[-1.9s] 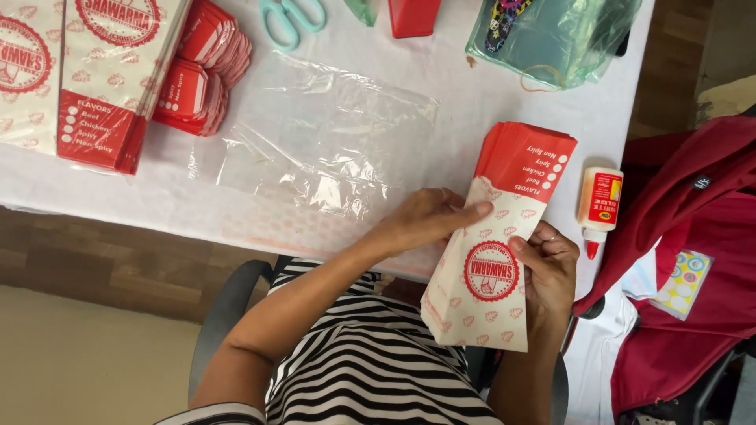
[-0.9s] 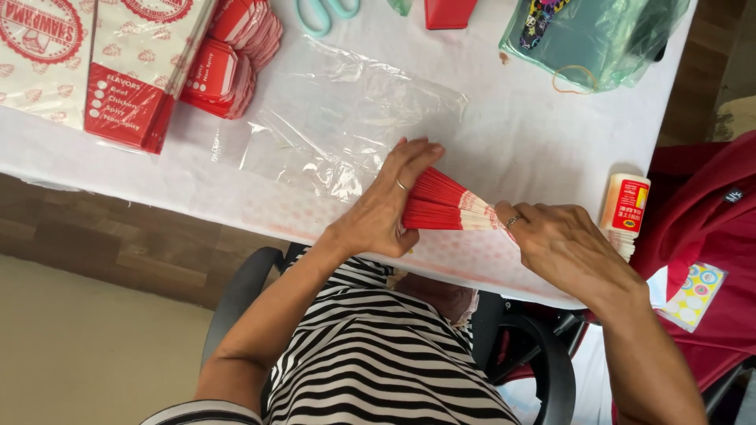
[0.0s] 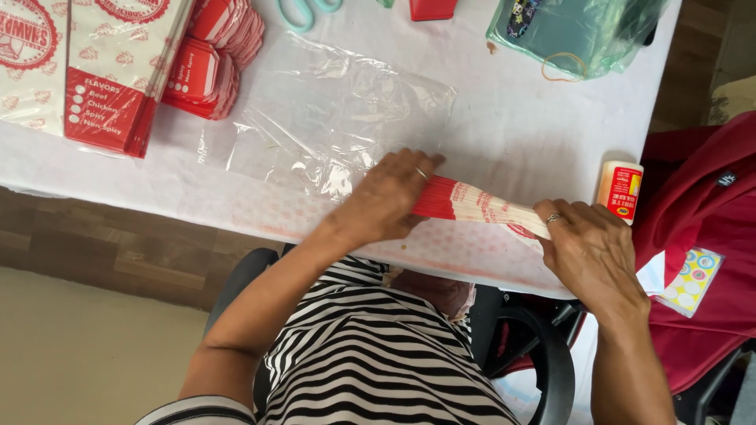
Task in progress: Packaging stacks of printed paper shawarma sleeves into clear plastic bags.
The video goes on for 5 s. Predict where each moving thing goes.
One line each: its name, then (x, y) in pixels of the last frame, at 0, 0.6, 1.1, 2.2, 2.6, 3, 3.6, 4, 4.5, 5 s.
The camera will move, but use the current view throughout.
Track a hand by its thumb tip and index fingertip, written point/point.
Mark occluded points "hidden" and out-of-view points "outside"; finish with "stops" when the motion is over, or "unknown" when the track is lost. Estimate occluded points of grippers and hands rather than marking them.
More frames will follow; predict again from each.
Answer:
stack of red and white shawarma sleeves: (487, 207) (496, 217) (488, 208) (530, 212) (471, 265) (522, 236) (590, 243) (470, 215) (498, 208) (530, 211)
clear plastic bag: (340, 120) (340, 120) (340, 120) (340, 120) (340, 120) (338, 120) (344, 126) (348, 155) (414, 167) (382, 108)
left hand: (418, 206)/(440, 160) (427, 204)/(417, 173) (404, 222)/(427, 161) (483, 237)/(504, 228) (464, 238)/(466, 230) (447, 162)/(416, 134) (420, 158)/(433, 159) (461, 198)/(449, 190) (396, 159)/(402, 158) (385, 126)/(413, 111)
right hand: (562, 236)/(547, 219) (569, 238)/(550, 225) (578, 238)/(549, 218) (494, 279)/(571, 208) (490, 274)/(486, 239) (537, 254)/(536, 219) (592, 262)/(586, 219) (477, 234)/(492, 188) (503, 226)/(512, 190) (534, 233)/(562, 195)

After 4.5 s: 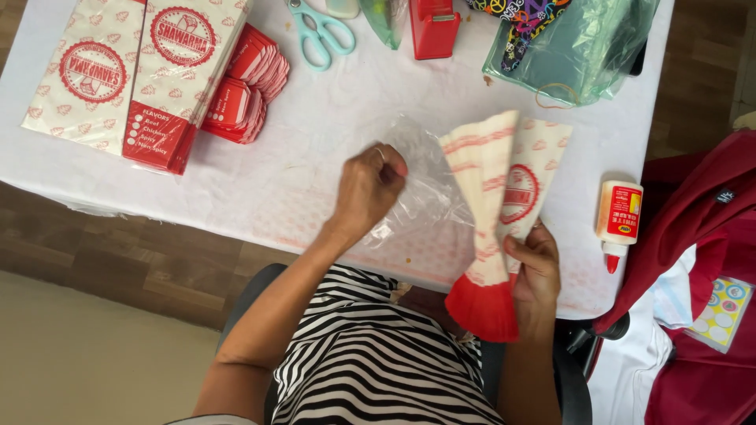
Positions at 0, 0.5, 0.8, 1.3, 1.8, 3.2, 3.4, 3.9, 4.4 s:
stack of red and white shawarma sleeves: (499, 224) (529, 226) (507, 235) (463, 243) (489, 233) (457, 229) (461, 238) (487, 229) (505, 231)
clear plastic bag: (416, 183) (385, 129) (398, 149) (374, 126) (409, 115) (357, 148) (395, 146) (435, 160) (476, 141)
left hand: (401, 177)/(405, 176) (388, 146)/(414, 133) (392, 180)/(462, 119) (413, 210)/(469, 138) (415, 181)/(460, 150) (431, 164)/(434, 143) (454, 180)/(458, 173) (464, 217)/(487, 205) (442, 193)/(426, 169)
right hand: (504, 242)/(513, 208) (533, 247)/(559, 211) (509, 261)/(534, 210) (481, 263)/(474, 233) (500, 251)/(505, 213) (486, 258)/(464, 237) (494, 259)/(467, 233) (501, 248)/(520, 209) (513, 253)/(546, 189)

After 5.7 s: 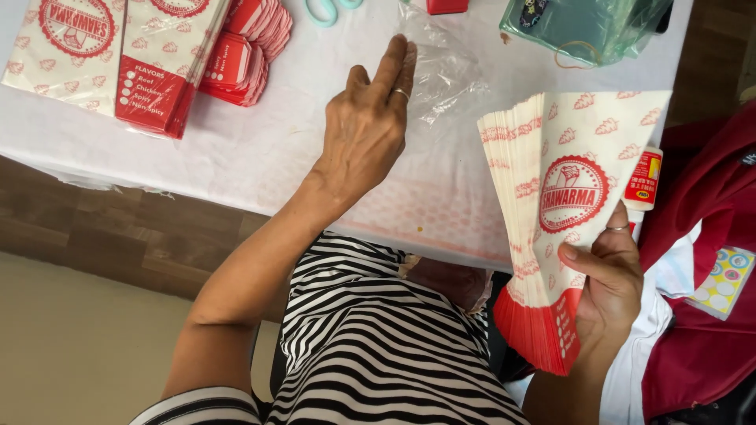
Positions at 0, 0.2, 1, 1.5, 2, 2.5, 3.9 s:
stack of red and white shawarma sleeves: (553, 230) (555, 236) (459, 248) (468, 238) (487, 230) (514, 224) (520, 176)
clear plastic bag: (437, 77) (465, 93) (468, 153) (457, 172) (480, 154) (537, 174) (533, 160)
left hand: (370, 94)/(408, 46) (390, 140)/(458, 78) (397, 196)/(462, 150) (483, 256)/(491, 250) (476, 168)/(434, 141) (523, 227)/(498, 158) (525, 249)/(524, 227)
right hand: (565, 250)/(597, 183) (565, 266)/(583, 199) (476, 257)/(458, 212) (482, 246)/(486, 197) (489, 248)/(505, 202) (511, 252)/(554, 213) (521, 200)/(545, 173)

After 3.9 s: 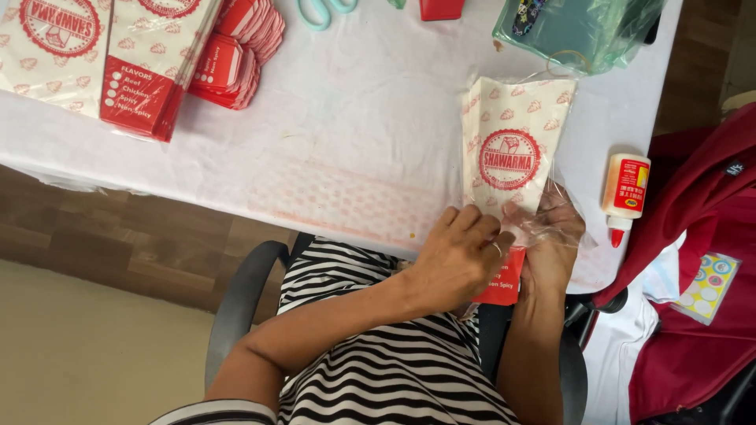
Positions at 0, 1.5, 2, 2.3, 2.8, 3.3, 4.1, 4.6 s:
stack of red and white shawarma sleeves: (508, 187) (492, 200) (472, 190) (469, 189) (460, 184) (497, 168) (435, 159) (408, 176)
clear plastic bag: (520, 171) (492, 204) (474, 199) (477, 199) (469, 195) (505, 164) (442, 156) (414, 177)
left hand: (512, 261)/(511, 239) (521, 125)/(525, 109) (440, 181)/(455, 174) (446, 179)/(461, 175) (481, 201)/(482, 203) (500, 179)/(462, 153) (443, 172)/(400, 145) (423, 192)/(410, 178)
right hand: (508, 210)/(532, 184) (552, 209)/(507, 200) (484, 208)/(500, 177) (486, 228)/(510, 184) (492, 230)/(520, 206) (543, 267)/(637, 230) (721, 223)/(743, 223) (461, 237)/(550, 133)

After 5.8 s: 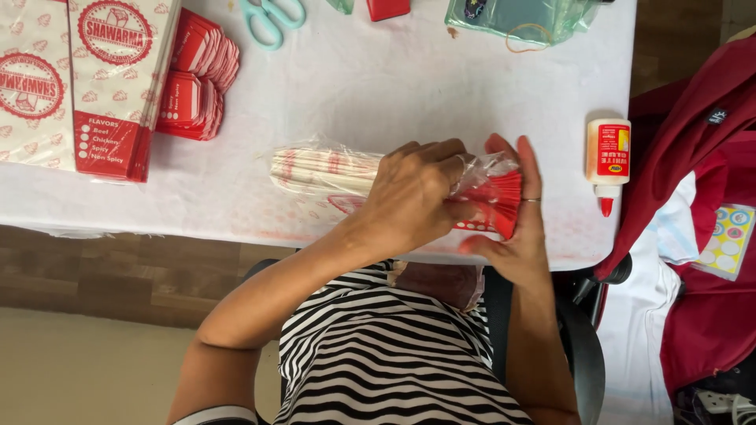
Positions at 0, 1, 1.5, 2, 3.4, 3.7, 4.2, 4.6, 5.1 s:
stack of red and white shawarma sleeves: (390, 183) (447, 212) (453, 203) (469, 153) (420, 177) (384, 196) (378, 188) stops
clear plastic bag: (396, 181) (451, 199) (454, 196) (478, 154) (429, 170) (393, 175) (383, 171) (383, 166) (385, 161)
wide plastic-wrapped pack of shawarma sleeves: (73, 68) (73, 68) (73, 68) (73, 68) (73, 68) (73, 68) (73, 68) (73, 68) (84, 86)
left hand: (473, 211)/(463, 182) (505, 182)/(507, 151) (492, 169)/(460, 150) (342, 175)/(341, 145) (326, 149)/(328, 160) (294, 123)/(279, 164) (294, 128)/(283, 141) (151, 138)/(135, 139) (40, 140)/(58, 166)
right hand: (454, 259)/(523, 139) (487, 232)/(530, 81) (477, 171)/(505, 92) (593, 138)/(598, 131) (511, 166)/(518, 170) (488, 161)/(486, 180) (456, 149)/(462, 159) (452, 147)/(463, 166) (459, 143)/(466, 154)

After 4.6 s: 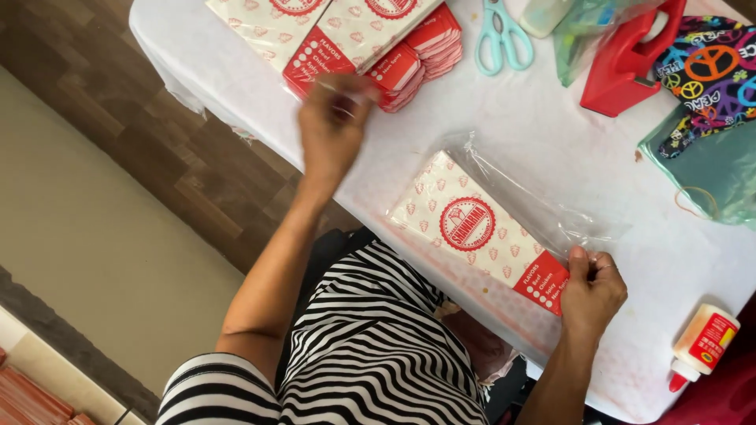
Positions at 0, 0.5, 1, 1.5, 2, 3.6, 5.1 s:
stack of red and white shawarma sleeves: (487, 236) (493, 239) (497, 230) (496, 229) (483, 214) outside outside
clear plastic bag: (502, 222) (513, 222) (520, 211) (524, 208) (507, 195) outside outside
wide plastic-wrapped pack of shawarma sleeves: (325, 17) (334, 9) outside outside outside outside outside
left hand: (373, 93)/(362, 86) (280, 33)/(267, 59) (286, 13)/(275, 34) outside/(270, 14) (263, 4)/(254, 14) (32, 32)/(61, 69) (149, 7)/(162, 51)
right hand: (581, 249)/(578, 270) (600, 253)/(596, 265) (611, 239)/(608, 249) (624, 230)/(619, 243) (596, 216)/(594, 228) outside outside

